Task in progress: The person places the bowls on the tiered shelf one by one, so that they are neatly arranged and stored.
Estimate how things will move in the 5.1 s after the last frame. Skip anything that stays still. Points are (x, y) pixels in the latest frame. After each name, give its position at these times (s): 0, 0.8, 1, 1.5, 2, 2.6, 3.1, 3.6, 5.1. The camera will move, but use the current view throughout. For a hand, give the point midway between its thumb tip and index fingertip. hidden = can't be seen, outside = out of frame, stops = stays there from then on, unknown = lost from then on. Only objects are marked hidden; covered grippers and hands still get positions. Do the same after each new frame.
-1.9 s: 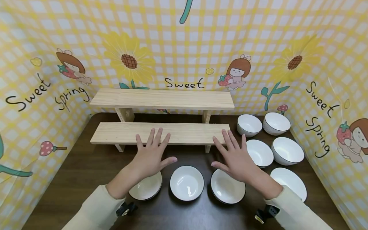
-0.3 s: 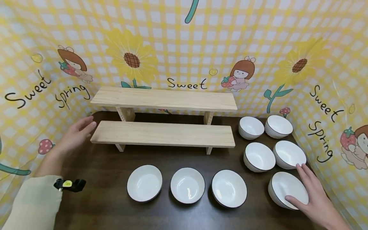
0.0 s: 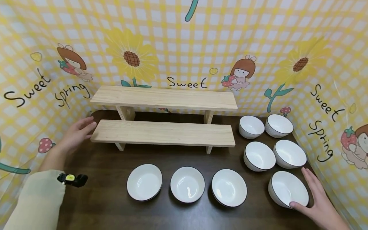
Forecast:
white bowl with dark rim: (288, 190) (287, 190) (286, 190) (286, 190) (286, 190) (288, 188) (286, 182) (281, 168) (229, 114)
left hand: (91, 119) (95, 126) stops
right hand: (286, 183) (281, 189) (280, 188) (280, 188) (280, 188) (283, 187) (282, 182) (274, 168) (225, 114)

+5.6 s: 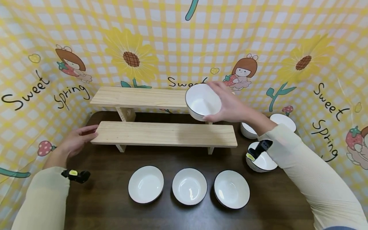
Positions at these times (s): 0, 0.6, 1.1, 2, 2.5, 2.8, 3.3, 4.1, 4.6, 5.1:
white bowl with dark rim: (203, 102) (170, 93) (149, 82) (129, 89) (130, 90) (128, 89) stops
right hand: (198, 101) (166, 91) (145, 83) (125, 87) (126, 88) (127, 87) (126, 85) (129, 87) (140, 97) (155, 115)

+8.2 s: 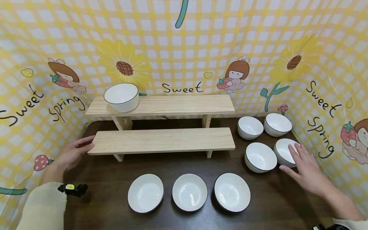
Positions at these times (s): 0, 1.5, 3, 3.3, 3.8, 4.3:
white bowl with dark rim: (289, 153) (289, 152) (292, 149) (293, 147) (282, 138) (262, 128)
right hand: (276, 154) (284, 149) (289, 147) (289, 144) (278, 135) (257, 126)

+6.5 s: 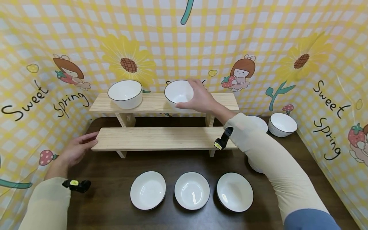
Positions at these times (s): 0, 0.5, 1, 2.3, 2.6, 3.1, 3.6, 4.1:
white bowl with dark rim: (179, 94) (167, 94) (162, 94) stops
right hand: (174, 93) (162, 93) (158, 90) (155, 89) (155, 89) (156, 88) (160, 90) (172, 101)

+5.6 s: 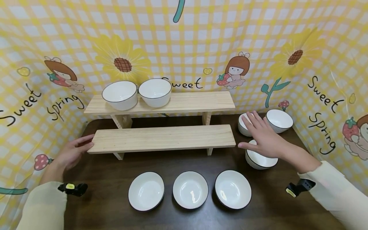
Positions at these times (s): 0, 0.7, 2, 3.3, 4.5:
white bowl with dark rim: (261, 157) (261, 157) (260, 154) (259, 154) (266, 143)
right hand: (233, 130) (254, 141) (256, 153) (256, 153) (261, 141)

